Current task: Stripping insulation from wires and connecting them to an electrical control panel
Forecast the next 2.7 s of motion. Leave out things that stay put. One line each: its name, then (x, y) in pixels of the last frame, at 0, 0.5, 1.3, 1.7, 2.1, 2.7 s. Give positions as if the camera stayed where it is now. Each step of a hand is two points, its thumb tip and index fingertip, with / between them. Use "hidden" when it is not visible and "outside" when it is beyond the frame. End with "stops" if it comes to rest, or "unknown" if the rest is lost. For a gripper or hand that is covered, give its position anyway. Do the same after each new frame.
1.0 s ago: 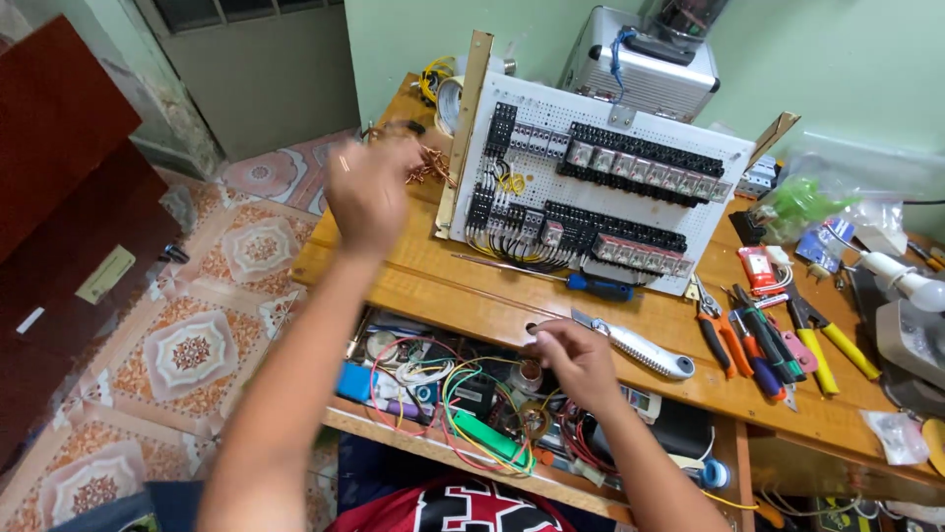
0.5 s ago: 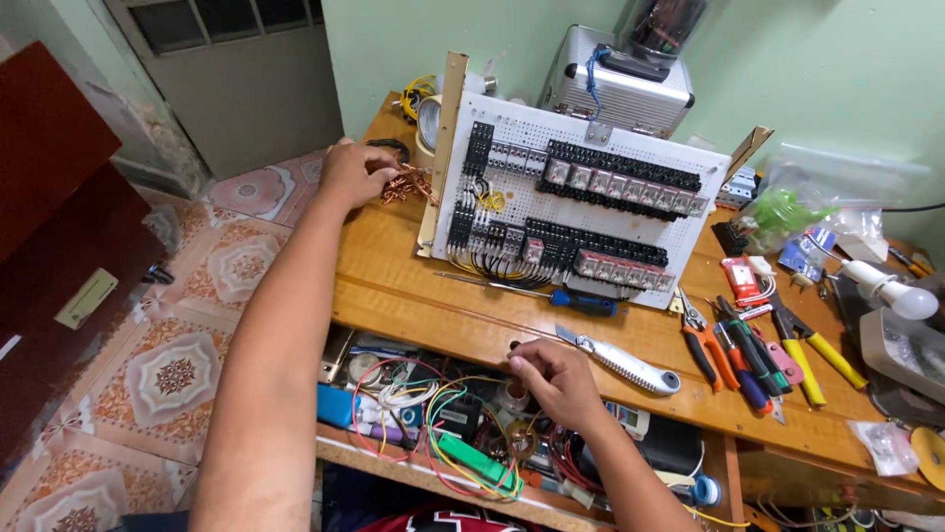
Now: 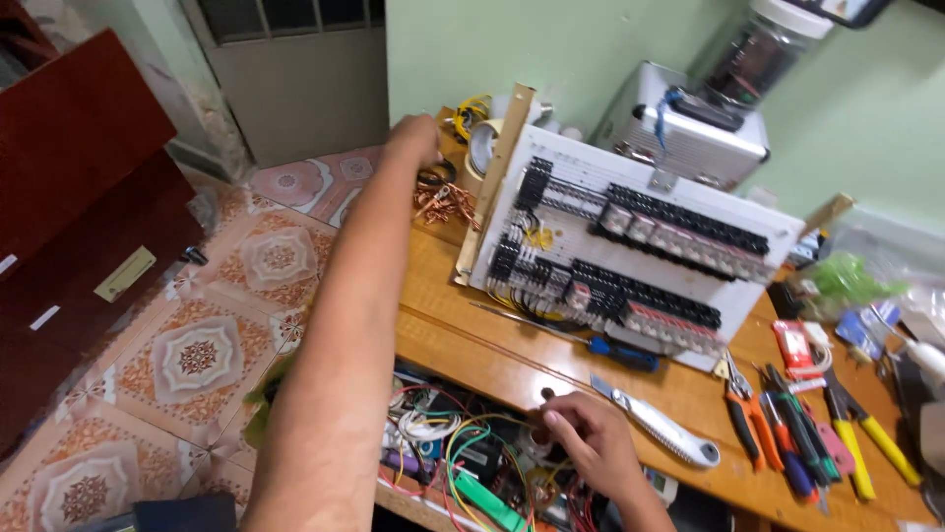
coil of black wire: (434, 171) (449, 158) (488, 126) (614, 333) (625, 376) (612, 398)
left hand: (443, 164)/(432, 150) (453, 149)/(449, 140) (473, 117)/(473, 112) (598, 302)/(581, 288) (615, 375)/(597, 357) (590, 392)/(585, 376)
right hand: (548, 413)/(541, 415) (560, 408)/(552, 410) (567, 414)/(559, 407) (634, 409)/(635, 377) (652, 389)/(638, 383) (618, 396)/(642, 382)

